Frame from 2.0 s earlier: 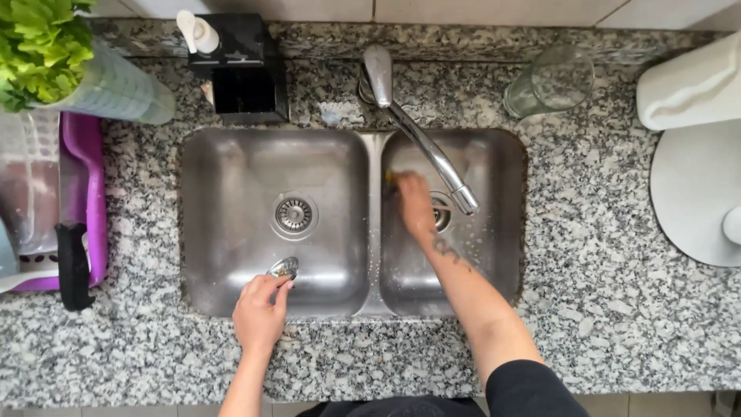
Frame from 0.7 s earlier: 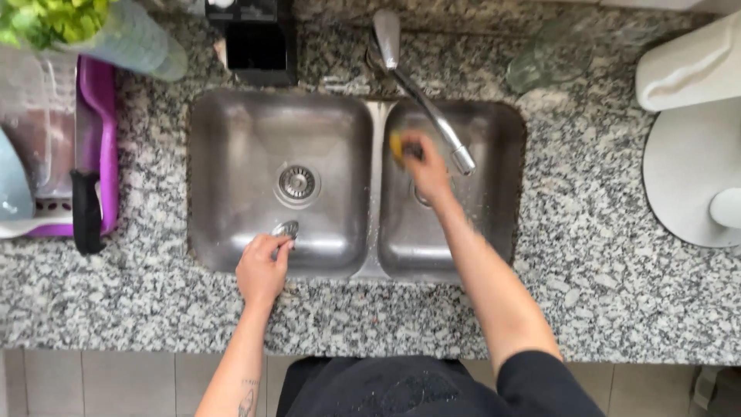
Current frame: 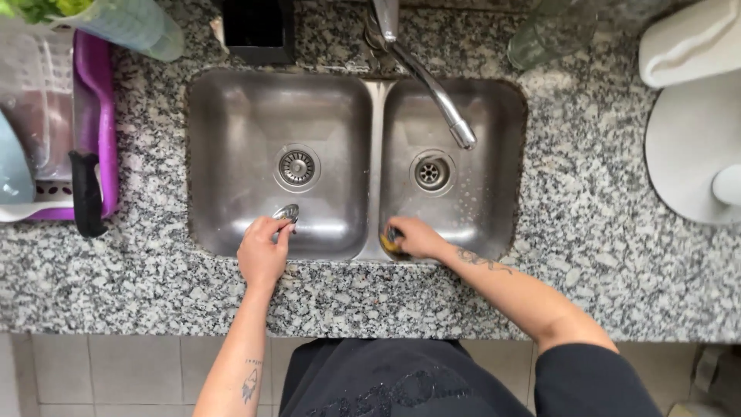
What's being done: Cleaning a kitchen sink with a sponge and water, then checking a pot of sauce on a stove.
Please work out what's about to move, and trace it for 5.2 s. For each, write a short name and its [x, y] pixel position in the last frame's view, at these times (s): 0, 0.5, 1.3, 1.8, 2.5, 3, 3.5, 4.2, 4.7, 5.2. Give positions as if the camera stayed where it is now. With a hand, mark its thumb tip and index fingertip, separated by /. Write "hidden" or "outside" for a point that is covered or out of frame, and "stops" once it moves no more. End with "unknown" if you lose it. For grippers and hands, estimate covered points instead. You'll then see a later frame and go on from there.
yellow sponge with steel scourer: [391, 240] [412, 172] [428, 250] [444, 117] [436, 118] [481, 109] [459, 231] [434, 220] [465, 236] [422, 163]
round metal sink strainer: [286, 214] [283, 216] [281, 213] [281, 216] [280, 215] [281, 215] [281, 215] [281, 216] [282, 216] [361, 183]
left hand: [291, 229]/[287, 227] [291, 229]/[287, 226] [290, 227]/[286, 225] [288, 229]/[285, 227] [288, 226]/[285, 225] [289, 229]/[285, 227] [288, 232]/[285, 229] [290, 231]/[287, 229] [290, 230]/[286, 228] [355, 193]/[353, 193]
right hand: [393, 249]/[385, 236] [412, 182]/[412, 173] [436, 251]/[422, 244] [450, 128]/[456, 113] [441, 116]/[449, 109] [486, 125]/[486, 121] [462, 221]/[463, 217] [443, 227]/[433, 215] [472, 245]/[460, 231] [428, 169]/[430, 162]

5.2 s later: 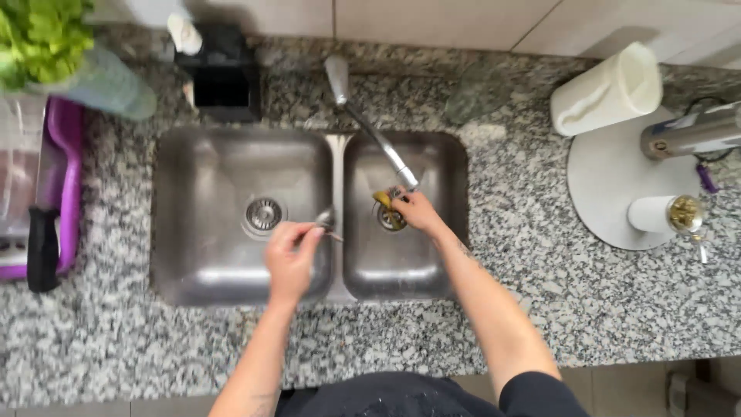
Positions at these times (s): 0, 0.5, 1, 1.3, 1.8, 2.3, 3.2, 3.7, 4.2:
yellow sponge with steel scourer: [384, 200] [387, 196] hidden hidden hidden [407, 233] [445, 208] hidden hidden
round metal sink strainer: [324, 219] hidden hidden hidden [400, 196] [395, 191] [412, 202] [398, 212] [395, 212]
left hand: [319, 229]/[317, 229] [393, 188]/[393, 182] [404, 190]/[403, 186] [406, 188]/[405, 184] [399, 219]/[404, 220] [382, 197]/[385, 181] [397, 203]/[397, 192] [338, 228]/[335, 213] [265, 274]/[266, 267]
right hand: [390, 206]/[392, 199] [389, 182]/[386, 164] [380, 179]/[387, 171] [396, 174]/[397, 194] [411, 202]/[415, 217] [394, 198]/[398, 206] [429, 202]/[432, 202] [413, 215]/[416, 217] [407, 212]/[412, 213]

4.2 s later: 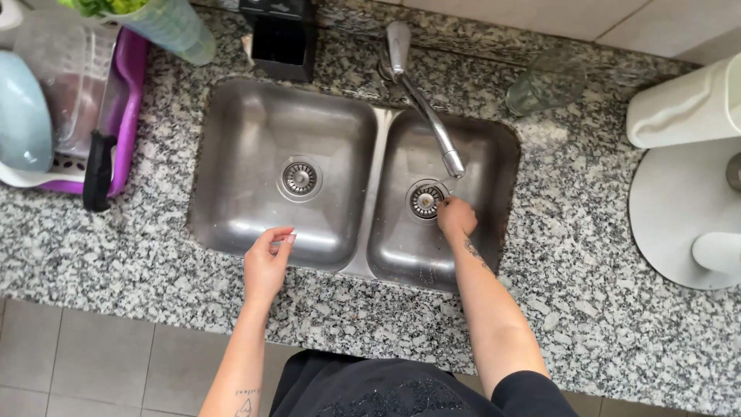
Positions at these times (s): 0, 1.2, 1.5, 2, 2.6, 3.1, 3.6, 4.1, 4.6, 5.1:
yellow sponge with steel scourer: hidden [319, 147] [282, 149] [334, 211] [317, 143] hidden hidden hidden hidden hidden
round metal sink strainer: [300, 177] [278, 185] [217, 194] [208, 179] [244, 161] [267, 149] [270, 148] [302, 165] [292, 175] [295, 175]
left hand: [288, 238]/[290, 231] [282, 183]/[280, 187] [221, 195]/[227, 201] [215, 178]/[220, 184] [320, 143]/[329, 141] [274, 153]/[278, 146] [263, 155]/[268, 148] [229, 184]/[238, 170] [220, 221]/[229, 216] [222, 219]/[229, 215]
right hand: [440, 203]/[445, 205] [296, 152]/[303, 128] [281, 144]/[269, 136] [328, 203]/[328, 196] [256, 115]/[278, 92] [236, 113]/[243, 144] [271, 122]/[287, 144] [309, 161]/[317, 165] [298, 172]/[307, 175] [304, 172]/[311, 176]

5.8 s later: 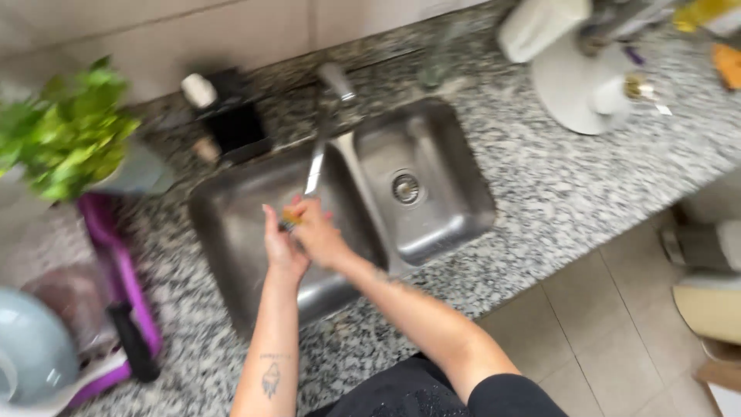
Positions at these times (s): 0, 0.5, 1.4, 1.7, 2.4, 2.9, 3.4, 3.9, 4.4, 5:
yellow sponge with steel scourer: [292, 217] [296, 222] [245, 136] [256, 128] [256, 128] hidden hidden hidden hidden hidden
orange cloth: [727, 64] [727, 64] [727, 64] [727, 64] [727, 64] [727, 64] [727, 64] [738, 65] outside [739, 74]
left hand: [267, 202]/[297, 199] [290, 194]/[307, 210] [254, 164]/[234, 127] [257, 129]/[254, 122] [349, 283]/[321, 253] [573, 252]/[564, 237] outside outside outside outside
right hand: [292, 221]/[288, 218] [356, 256]/[358, 234] [398, 270]/[395, 265] [409, 269]/[405, 266] [439, 291]/[424, 278] [708, 277]/[696, 267] outside outside outside outside

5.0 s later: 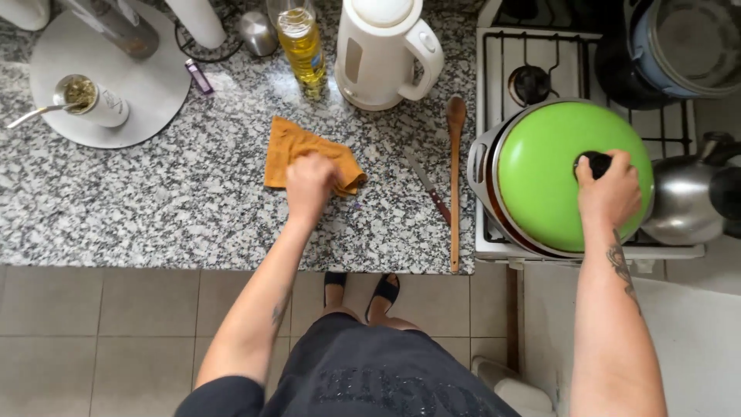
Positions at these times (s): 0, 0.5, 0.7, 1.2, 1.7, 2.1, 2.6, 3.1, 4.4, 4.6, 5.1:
orange cloth: [310, 160] [309, 161] [307, 157] [316, 173] [170, 187] stops
green pot lid with black knob: [572, 174] [734, 141] outside [648, 154] [425, 189] [334, 186] [323, 172] [299, 156] stops
left hand: [340, 175]/[334, 170] [345, 205]/[347, 200] [337, 169]/[334, 169] [328, 186]/[324, 186] [169, 181]/[169, 185] [158, 229]/[156, 227] [250, 223]/[252, 217] [471, 343]/[478, 325] outside outside [482, 400]/[480, 392]
right hand: [585, 157]/[610, 159] outside outside [686, 177]/[700, 171] [398, 196]/[406, 177] [298, 190]/[305, 171] [298, 176]/[309, 157] [497, 334]/[465, 320] outside outside outside

